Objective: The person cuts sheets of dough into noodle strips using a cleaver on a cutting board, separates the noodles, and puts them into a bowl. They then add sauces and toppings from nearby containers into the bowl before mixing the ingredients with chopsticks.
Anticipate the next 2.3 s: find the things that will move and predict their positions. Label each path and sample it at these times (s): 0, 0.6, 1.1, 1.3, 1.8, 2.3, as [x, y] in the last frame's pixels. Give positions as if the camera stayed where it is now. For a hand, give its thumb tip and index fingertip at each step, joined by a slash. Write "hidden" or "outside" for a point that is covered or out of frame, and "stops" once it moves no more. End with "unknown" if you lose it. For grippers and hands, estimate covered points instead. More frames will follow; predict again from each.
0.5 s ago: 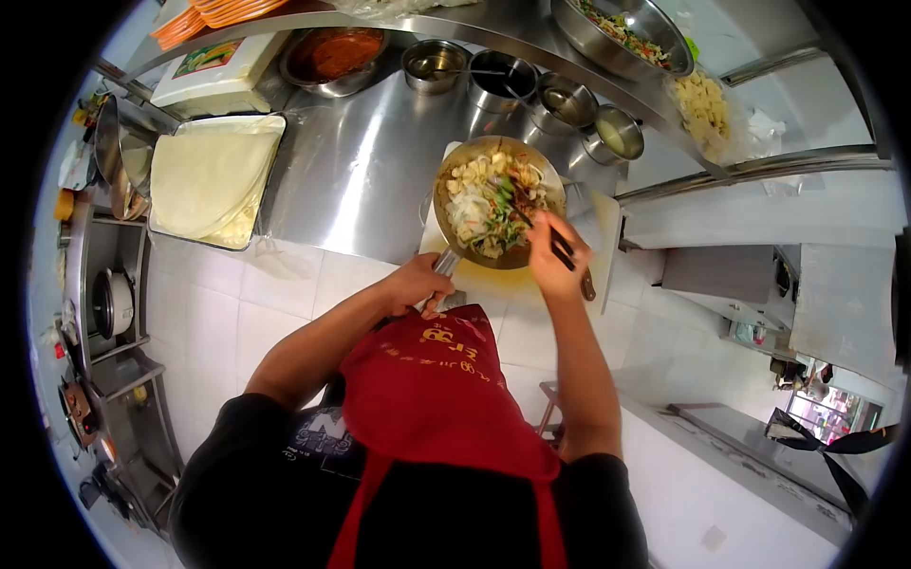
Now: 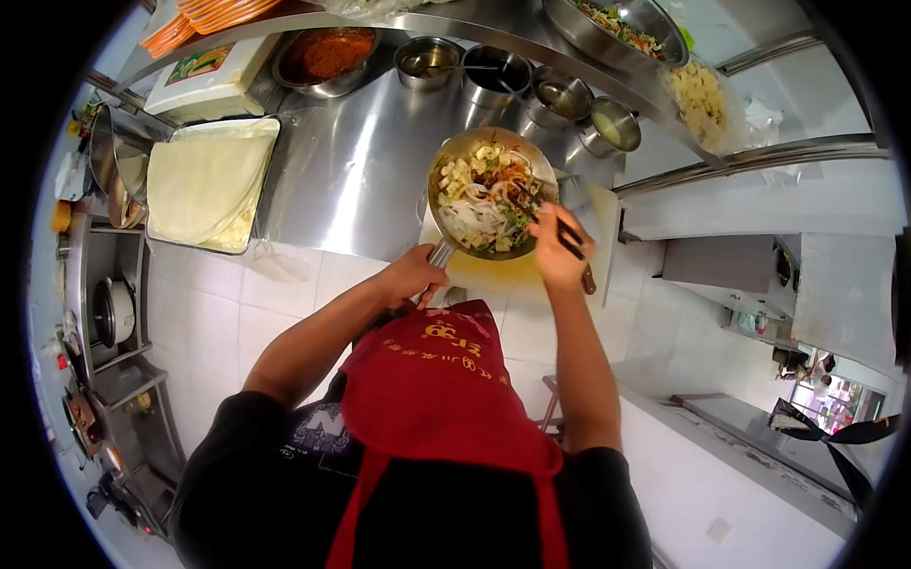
pair of black chopsticks: [557, 232] [559, 196] [554, 225] [528, 228] [533, 236] [534, 225]
right hand: [548, 212]/[548, 212] [563, 187]/[562, 188] [553, 207]/[550, 209] [528, 212]/[526, 213] [543, 215]/[542, 212] [523, 211]/[523, 208]

